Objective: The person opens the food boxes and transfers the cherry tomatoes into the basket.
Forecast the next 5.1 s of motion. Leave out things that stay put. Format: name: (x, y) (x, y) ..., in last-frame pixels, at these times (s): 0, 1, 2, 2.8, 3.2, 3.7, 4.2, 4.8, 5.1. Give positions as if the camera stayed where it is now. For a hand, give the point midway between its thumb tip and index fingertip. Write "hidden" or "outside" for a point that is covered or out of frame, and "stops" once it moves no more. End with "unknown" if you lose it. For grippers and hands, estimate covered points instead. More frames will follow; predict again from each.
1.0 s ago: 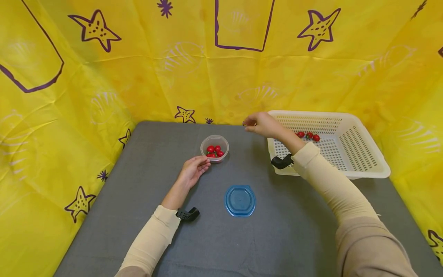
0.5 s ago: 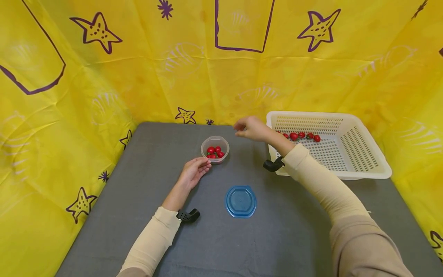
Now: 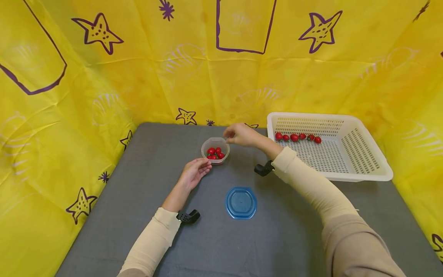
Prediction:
red cherry tomato: hidden hidden hidden (214, 152) (215, 150) (218, 145) (228, 130) (251, 122) (264, 120)
right hand: (222, 140) (211, 155) (208, 159) (209, 155) (211, 153) (215, 146) (225, 131) (250, 122) (262, 120)

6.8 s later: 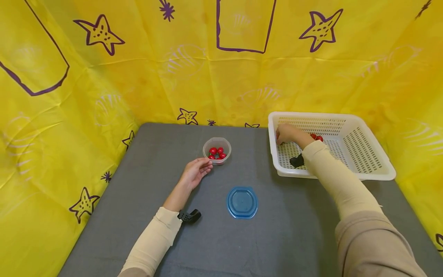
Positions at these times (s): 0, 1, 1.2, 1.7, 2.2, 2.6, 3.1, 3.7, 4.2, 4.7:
right hand: (276, 142) (278, 135) (278, 129) (270, 123) (254, 122) (238, 127) (224, 136) (213, 147) (209, 151) (210, 154)

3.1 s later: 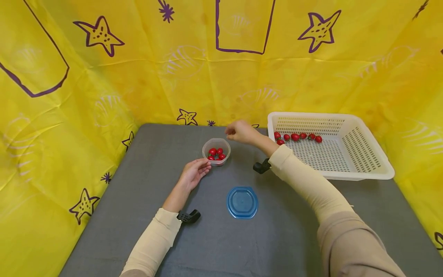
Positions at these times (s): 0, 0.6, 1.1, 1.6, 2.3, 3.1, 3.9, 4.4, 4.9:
red cherry tomato: (213, 152) (213, 152) (213, 152) (212, 152) (212, 153) (213, 153) (218, 146) (221, 141) (229, 135)
right hand: (224, 136) (212, 147) (209, 152) (210, 154) (210, 155) (210, 154) (212, 148) (216, 143) (223, 138)

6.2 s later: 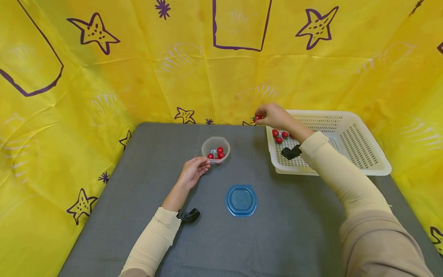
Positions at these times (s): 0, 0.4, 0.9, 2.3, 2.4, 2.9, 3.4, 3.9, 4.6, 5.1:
red cherry tomato: (258, 117) (270, 116) (282, 120) (289, 142) stops
right hand: (254, 120) (268, 118) (279, 124) (287, 143) (287, 142) (287, 129) (272, 123) (256, 122) (230, 130) (217, 139)

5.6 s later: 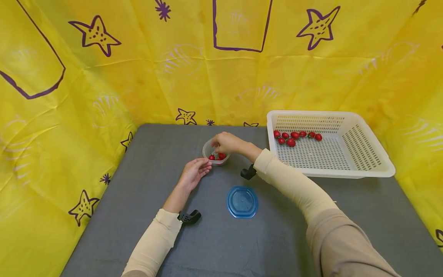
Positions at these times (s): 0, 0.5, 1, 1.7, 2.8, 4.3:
red cherry tomato: (212, 157) (212, 157) (211, 157) (211, 155) (216, 149) (245, 119)
right hand: (210, 150) (207, 157) (207, 159) (207, 158) (211, 151) (243, 120)

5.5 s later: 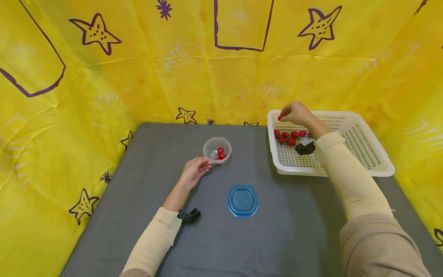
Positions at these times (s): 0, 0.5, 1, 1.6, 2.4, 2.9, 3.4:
red cherry tomato: (280, 118) (290, 125) (299, 137) (300, 143) stops
right hand: (280, 117) (290, 126) (298, 135) (299, 143) (300, 137) (286, 125) (266, 124)

